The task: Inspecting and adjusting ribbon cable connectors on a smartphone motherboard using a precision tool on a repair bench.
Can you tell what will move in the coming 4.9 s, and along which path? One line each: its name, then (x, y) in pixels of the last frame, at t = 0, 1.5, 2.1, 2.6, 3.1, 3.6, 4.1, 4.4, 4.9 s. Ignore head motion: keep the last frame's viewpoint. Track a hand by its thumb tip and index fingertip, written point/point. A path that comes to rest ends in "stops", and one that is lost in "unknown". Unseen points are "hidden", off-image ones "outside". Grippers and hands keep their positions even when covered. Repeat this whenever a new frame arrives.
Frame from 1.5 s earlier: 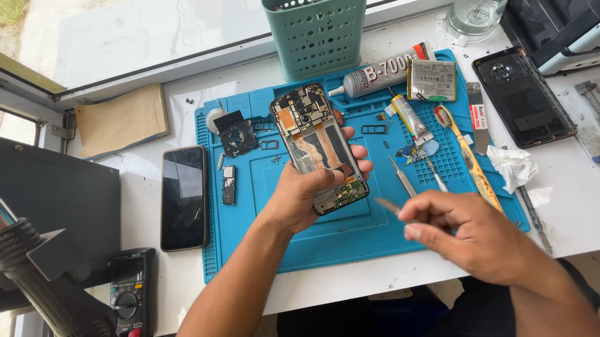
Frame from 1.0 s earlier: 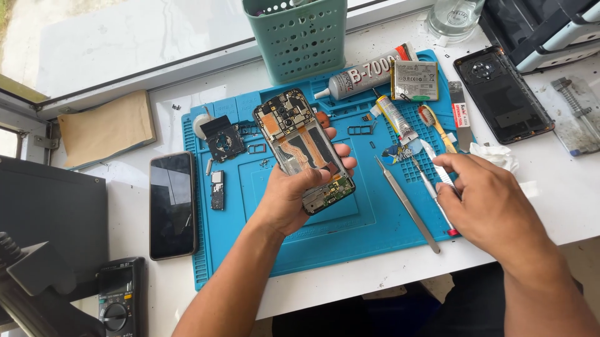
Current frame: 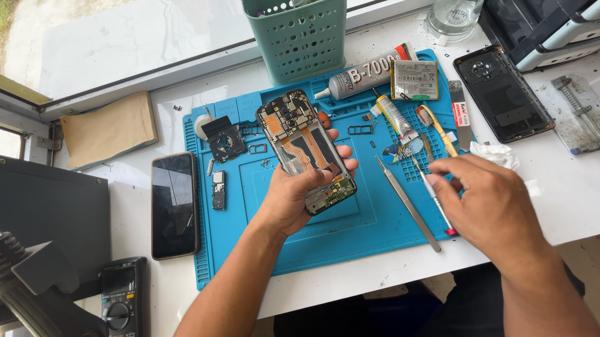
opened smartphone with exposed motherboard: (306, 152) (312, 155) (314, 155) stops
left hand: (332, 174)/(335, 133) (337, 177)/(342, 139) (342, 180)/(345, 139) (349, 181)/(349, 141) stops
right hand: (433, 178)/(433, 170) (369, 205)/(367, 197) (391, 209)/(391, 191) (385, 217)/(382, 200) (394, 207)/(396, 188) (394, 206)/(393, 188) (393, 205)/(395, 192) (396, 203)/(400, 190) (383, 215)/(386, 203)

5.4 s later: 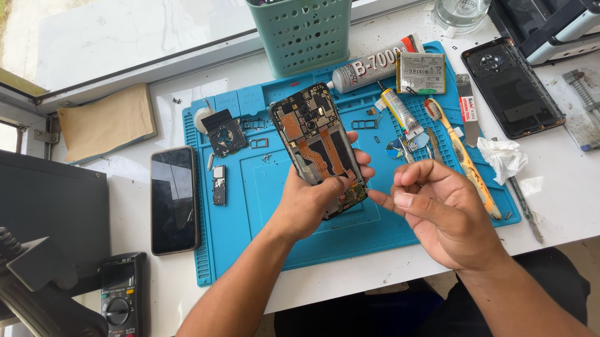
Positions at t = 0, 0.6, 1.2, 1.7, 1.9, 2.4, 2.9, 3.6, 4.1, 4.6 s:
right hand: (402, 197)/(408, 185) (403, 196)/(411, 185) (401, 198)/(409, 188) (393, 203)/(400, 193) (393, 203)/(400, 193) (396, 203)/(403, 191) (395, 203)/(402, 191) (406, 215)/(414, 203) (400, 228)/(409, 213) (390, 229)/(394, 217)

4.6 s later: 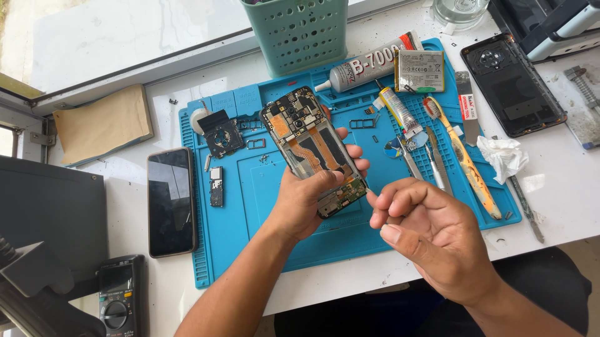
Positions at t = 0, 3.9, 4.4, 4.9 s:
opened smartphone with exposed motherboard: (314, 152) (303, 145) (301, 143) (307, 149)
left hand: (341, 176)/(342, 132) (331, 167)/(328, 120) (328, 161)/(328, 122) (334, 159)/(331, 126)

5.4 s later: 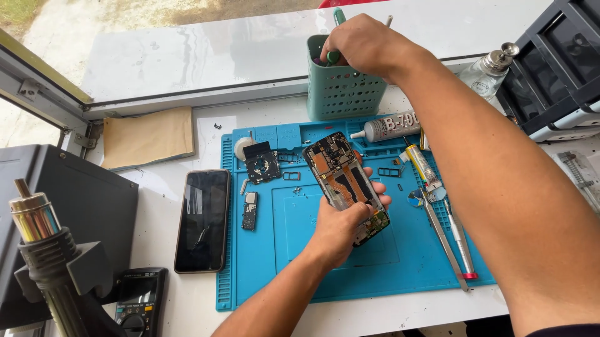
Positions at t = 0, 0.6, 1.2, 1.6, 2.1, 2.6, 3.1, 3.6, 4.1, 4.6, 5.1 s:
silver precision screwdriver with green cap: (335, 58) (374, 118) (430, 206) (428, 206) (426, 208) (425, 209) (413, 209) (416, 207) stops
right hand: (336, 41)/(318, 64) (497, 31)/(480, 43) (439, 204)/(457, 180) (438, 201)/(453, 181) (434, 204)/(450, 181) (433, 205)/(447, 181) (411, 209)/(442, 183) (402, 208)/(446, 186) (406, 201)/(453, 177) (403, 203)/(448, 178) (404, 205)/(446, 183)

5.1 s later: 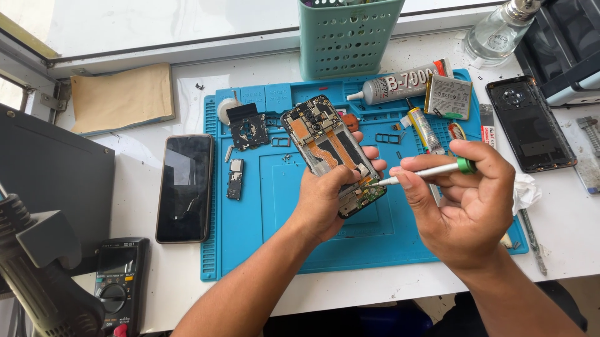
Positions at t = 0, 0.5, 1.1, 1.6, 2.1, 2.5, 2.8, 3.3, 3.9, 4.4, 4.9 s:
silver precision screwdriver with green cap: (421, 174) (421, 169) (413, 169) (402, 171) (398, 176) (395, 184) (392, 185) (391, 181) (386, 188) (383, 189) (390, 183)
left hand: (357, 173)/(361, 134) (357, 175)/(362, 135) (359, 176)/(364, 138) (360, 178)/(364, 142) (360, 179)/(364, 144) stops
right hand: (404, 174)/(455, 147) (410, 174)/(454, 136) (405, 178)/(435, 136) (387, 175)/(419, 140) (386, 178)/(407, 151) (384, 185)/(400, 162) (382, 191)/(392, 171) (379, 185)/(395, 163) (379, 193)/(384, 181) (376, 196)/(384, 182) (373, 192)/(398, 169)

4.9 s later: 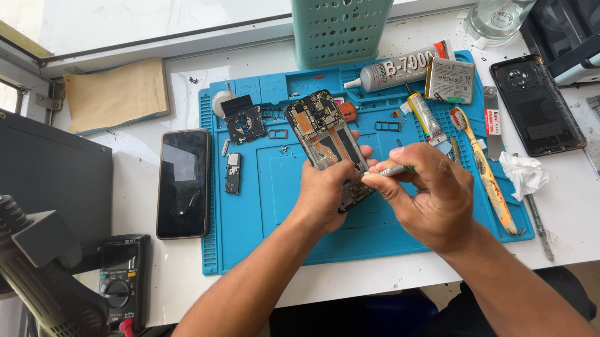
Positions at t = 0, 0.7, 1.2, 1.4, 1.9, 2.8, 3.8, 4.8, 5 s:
silver precision screwdriver with green cap: (387, 172) (402, 166) (401, 177) (401, 175) (397, 179) (388, 184) (383, 179) (386, 177) (388, 176)
left hand: (357, 171)/(359, 136) (341, 158)/(364, 131) (338, 163)/(359, 132) (340, 164)/(361, 135) (338, 164)/(359, 134) (335, 162)/(359, 127) (334, 161)/(353, 128) (338, 165)/(353, 132) (337, 166)/(354, 132)
right hand: (370, 182)/(395, 158) (384, 168)/(423, 142) (384, 175)/(427, 162) (384, 175)/(424, 157) (381, 187)/(414, 174) (381, 199)/(404, 185) (380, 183)/(396, 173) (373, 177)/(398, 168) (379, 180)/(403, 164)

